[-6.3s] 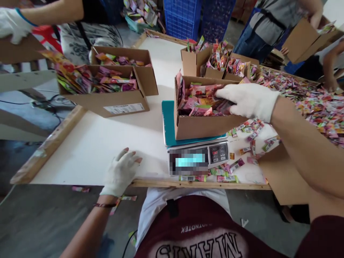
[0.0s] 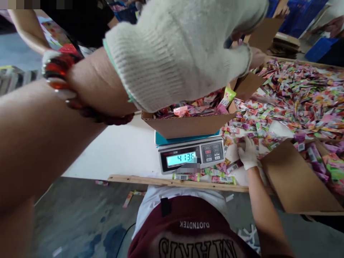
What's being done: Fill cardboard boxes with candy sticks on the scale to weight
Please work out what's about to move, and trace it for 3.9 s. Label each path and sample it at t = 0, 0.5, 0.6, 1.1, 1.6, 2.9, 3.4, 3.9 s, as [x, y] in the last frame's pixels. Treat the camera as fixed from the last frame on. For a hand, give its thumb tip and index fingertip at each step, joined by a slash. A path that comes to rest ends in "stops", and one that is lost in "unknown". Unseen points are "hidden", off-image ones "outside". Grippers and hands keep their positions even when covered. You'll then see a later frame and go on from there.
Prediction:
cardboard box of candy sticks: [191, 120] [191, 120] [191, 120] [170, 108] [117, 90] [111, 88] stops
cardboard box of candy sticks: [304, 176] [304, 176] [304, 176] [304, 176] [307, 175] [183, 101] stops
left hand: [238, 39]/[236, 29] [209, 104]/[193, 99] [213, 103]/[200, 100] [150, 114]/[152, 120] [113, 94]/[114, 95] [126, 155]/[127, 151] [133, 158]/[134, 156] [145, 107]/[136, 81]
right hand: [240, 147]/[243, 138] [240, 148]/[240, 140] [240, 148]/[240, 140] [241, 149]/[239, 141] [297, 171]/[303, 168] [227, 130]/[238, 116] [239, 129]/[239, 127] unknown

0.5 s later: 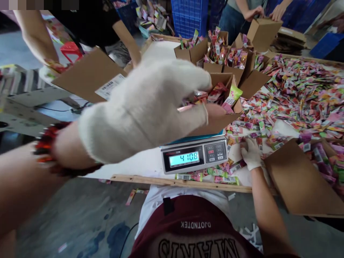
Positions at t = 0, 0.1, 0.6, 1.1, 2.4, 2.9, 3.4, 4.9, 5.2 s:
cardboard box of candy sticks: [218, 111] [218, 111] [173, 107] [118, 88] [112, 85] stops
cardboard box of candy sticks: [305, 176] [305, 176] [305, 176] [316, 177] [187, 99] stops
left hand: [216, 103]/[198, 97] [220, 101]/[205, 98] [152, 113]/[154, 119] [114, 92]/[116, 93] [128, 154]/[129, 150] [136, 157]/[136, 154] [147, 105]/[138, 78] [152, 124]/[147, 100] [161, 125]/[159, 104]
right hand: [243, 147]/[243, 139] [243, 147]/[243, 139] [244, 148]/[242, 140] [303, 172]/[310, 169] [230, 129]/[242, 115] [242, 128]/[242, 126] unknown

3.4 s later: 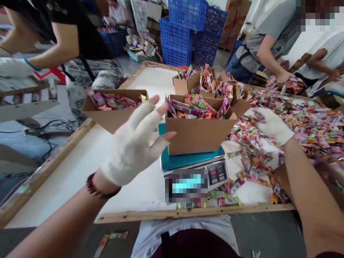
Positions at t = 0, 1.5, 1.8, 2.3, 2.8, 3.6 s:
left hand: [170, 134]/[167, 113] [176, 152]/[178, 132] [180, 151]/[184, 133] [181, 152]/[185, 134] [154, 162]/[150, 139] [162, 161]/[165, 140]

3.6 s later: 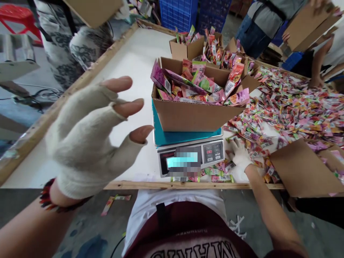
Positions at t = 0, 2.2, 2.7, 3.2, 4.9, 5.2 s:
cardboard box of candy sticks: [309, 168] [309, 168] [309, 168] [309, 168] [91, 75] [89, 72]
cardboard box of candy sticks: hidden [317, 169] [317, 169] [317, 169] [198, 107] [206, 102]
right hand: [229, 152]/[230, 142] [205, 112]/[205, 88] [234, 134]/[243, 129] unknown

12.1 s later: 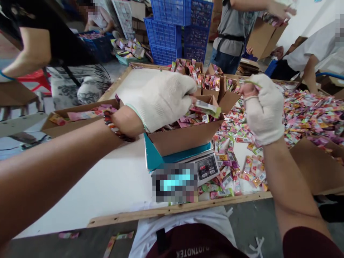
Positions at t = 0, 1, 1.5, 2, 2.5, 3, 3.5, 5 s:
cardboard box of candy sticks: [185, 131] hidden hidden [77, 129] stops
cardboard box of candy sticks: [320, 165] [295, 152] [177, 125] [183, 127] stops
right hand: [244, 91]/[237, 93] [315, 150]/[321, 151] [196, 125]/[190, 123] [231, 148]/[234, 144] [235, 155]/[233, 150] [236, 125]/[233, 119] [181, 104]/[179, 108] [229, 155]/[229, 157]

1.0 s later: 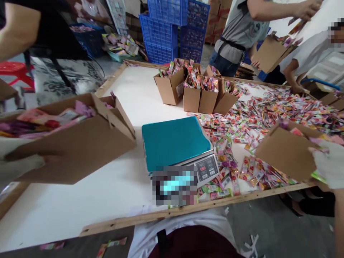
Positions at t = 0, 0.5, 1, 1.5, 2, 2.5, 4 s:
cardboard box of candy sticks: [290, 152] [181, 125] [186, 127] stops
right hand: [308, 150]/[314, 151] [200, 126]/[194, 123] [230, 148]/[232, 145] [234, 155]/[231, 150] [239, 126]/[236, 120] [187, 105]/[184, 109] [228, 155]/[228, 157]

